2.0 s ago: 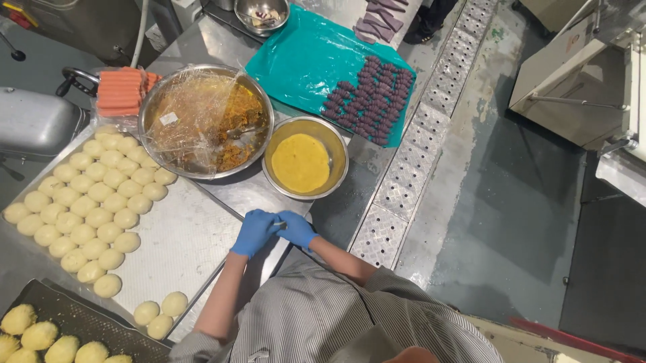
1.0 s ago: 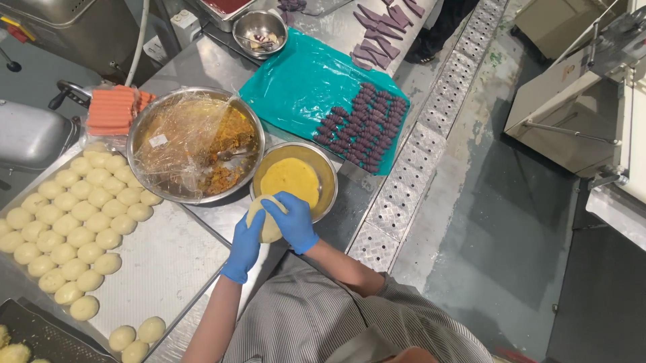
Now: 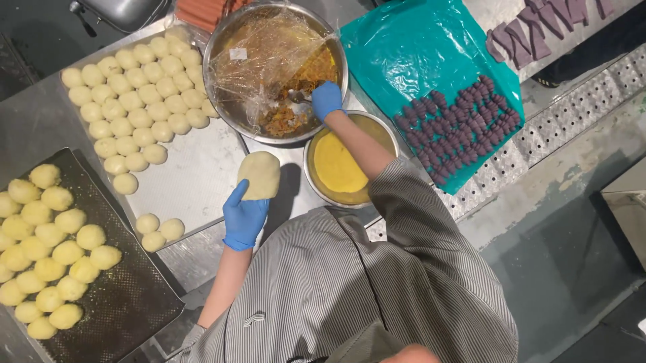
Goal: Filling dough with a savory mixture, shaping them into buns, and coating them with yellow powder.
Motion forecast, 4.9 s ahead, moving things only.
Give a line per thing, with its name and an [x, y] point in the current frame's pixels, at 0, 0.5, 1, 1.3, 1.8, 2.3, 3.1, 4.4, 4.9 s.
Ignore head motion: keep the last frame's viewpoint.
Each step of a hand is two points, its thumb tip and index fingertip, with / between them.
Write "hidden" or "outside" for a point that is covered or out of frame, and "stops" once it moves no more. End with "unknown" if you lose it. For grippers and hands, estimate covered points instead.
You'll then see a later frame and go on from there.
pale dough piece: [259, 175] [265, 174] [282, 166] [277, 161] [274, 154] [273, 158] stops
metal spoon: [301, 97] [335, 76] [336, 83] [334, 83] [330, 83] [277, 97] [318, 72] [326, 95] [320, 90]
left hand: [244, 184]/[255, 165] [249, 180]/[260, 166] [271, 166]/[281, 154] [263, 161]/[275, 150] [262, 153]/[273, 141] [262, 159]/[273, 148] stops
right hand: [318, 95]/[320, 96] [351, 83]/[348, 80] [350, 91]/[353, 94] [336, 80]/[338, 82] [339, 94]/[339, 94] [285, 102]/[283, 101] [334, 78]/[334, 77] [332, 99]/[331, 97] [323, 95]/[326, 93]

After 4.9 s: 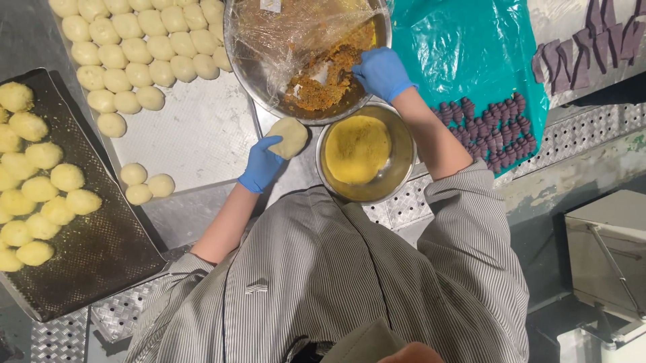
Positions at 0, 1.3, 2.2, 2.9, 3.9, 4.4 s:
pale dough piece: [288, 137] [285, 137] [287, 136] [307, 86] [263, 109] [261, 110]
metal spoon: [353, 69] [354, 67] [351, 77] [318, 79] [348, 75] [346, 79]
left hand: [278, 138]/[289, 123] [276, 139]/[288, 123] [276, 135]/[289, 120] [286, 82]/[308, 68] [251, 109]/[259, 93] [248, 112]/[257, 95]
right hand: [355, 74]/[359, 73] [361, 67]/[361, 64] [365, 80]/[367, 76] [343, 108]/[341, 92] [359, 82]/[358, 79] [356, 83]/[357, 82]

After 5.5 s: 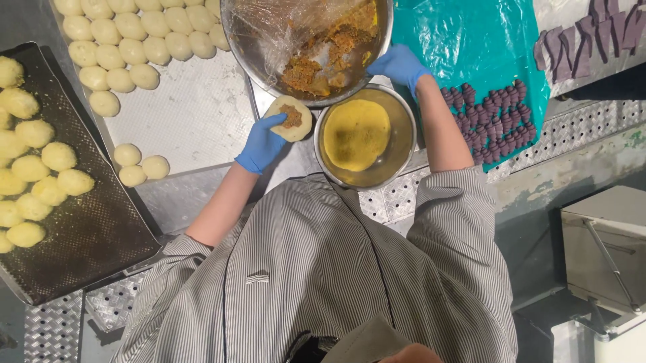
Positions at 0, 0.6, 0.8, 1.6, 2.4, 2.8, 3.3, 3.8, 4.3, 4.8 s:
pale dough piece: [290, 118] [304, 70] [303, 72] [295, 105] [332, 169] [353, 187] [329, 198] [339, 183] [350, 168] [355, 179]
metal spoon: [361, 77] [321, 71] [316, 74] [370, 88] stops
left hand: [282, 116]/[292, 102] [302, 80]/[298, 46] [302, 86]/[293, 45] [296, 114]/[291, 69] [337, 168]/[347, 148] [359, 187]/[377, 171] [332, 198]/[347, 159] [335, 180]/[344, 164] [338, 162]/[340, 152] [345, 185]/[357, 165]
right hand: [373, 70]/[374, 69] [342, 107]/[343, 90] [335, 112]/[337, 95] [330, 107]/[336, 95] [354, 178]/[351, 162] [369, 194]/[368, 179] [346, 206]/[342, 197] [347, 193]/[343, 182] [364, 183]/[375, 161] [362, 184]/[364, 174]

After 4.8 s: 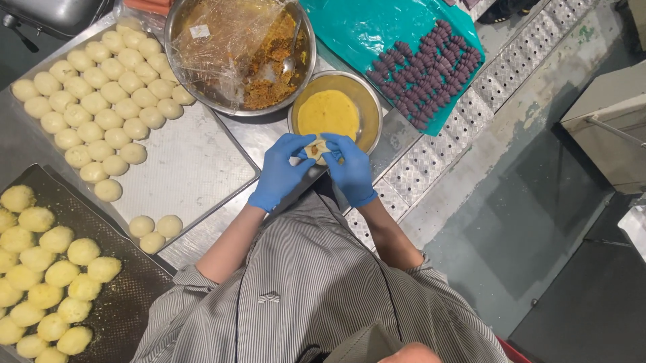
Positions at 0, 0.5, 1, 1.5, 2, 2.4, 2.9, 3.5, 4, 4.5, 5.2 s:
pale dough piece: [317, 150] [317, 153] [323, 158] [307, 154] [304, 158] [298, 147] [298, 143] [292, 128] [289, 125] [294, 137] [334, 136]
left hand: [311, 160]/[313, 137] [312, 156]/[316, 130] [324, 169]/[328, 142] [294, 131]/[323, 119] [299, 121]/[314, 132] [274, 121]/[311, 133] [286, 123]/[302, 131] [271, 113]/[290, 106] [278, 114]/[281, 96] [283, 134]/[294, 110] [289, 165]/[296, 156]
right hand: [326, 153]/[322, 143] [319, 157]/[326, 152] [328, 156]/[327, 135] [317, 150]/[314, 135] [310, 160]/[305, 140] [304, 160]/[302, 142] [301, 163]/[291, 142] [292, 160]/[289, 130] [308, 171]/[296, 154] [317, 159]/[309, 149] [344, 131]/[339, 119]

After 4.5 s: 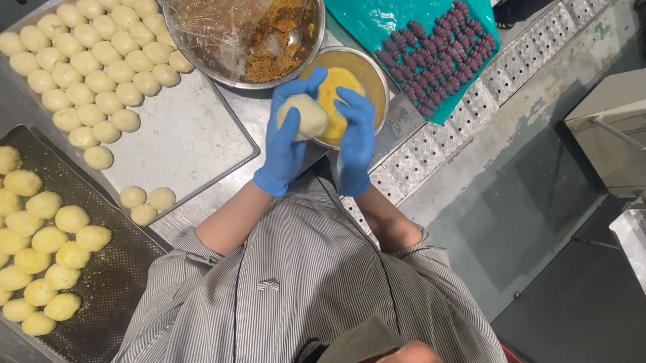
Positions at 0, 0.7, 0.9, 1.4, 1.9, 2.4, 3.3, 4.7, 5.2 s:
pale dough piece: [303, 117] [340, 120] [341, 96] [342, 79] stops
pale dough piece: [161, 199] [161, 199] [161, 199] [163, 191] [195, 185] [299, 152] [297, 137] [297, 134] [297, 129]
left hand: [293, 113]/[305, 88] [294, 146]/[301, 138] [285, 162]/[291, 156] [174, 196]/[172, 187] [211, 187]/[212, 180] [277, 146]/[279, 138] [287, 165]/[294, 137] [281, 170]/[285, 146] [280, 169]/[281, 151]
right hand: [325, 142]/[318, 131] [351, 115]/[345, 103] [343, 96]/[357, 82] [287, 149]/[280, 136] [291, 158]/[286, 150] [301, 153]/[305, 139] [299, 155]/[294, 134] [299, 168]/[286, 142] [300, 176]/[286, 150]

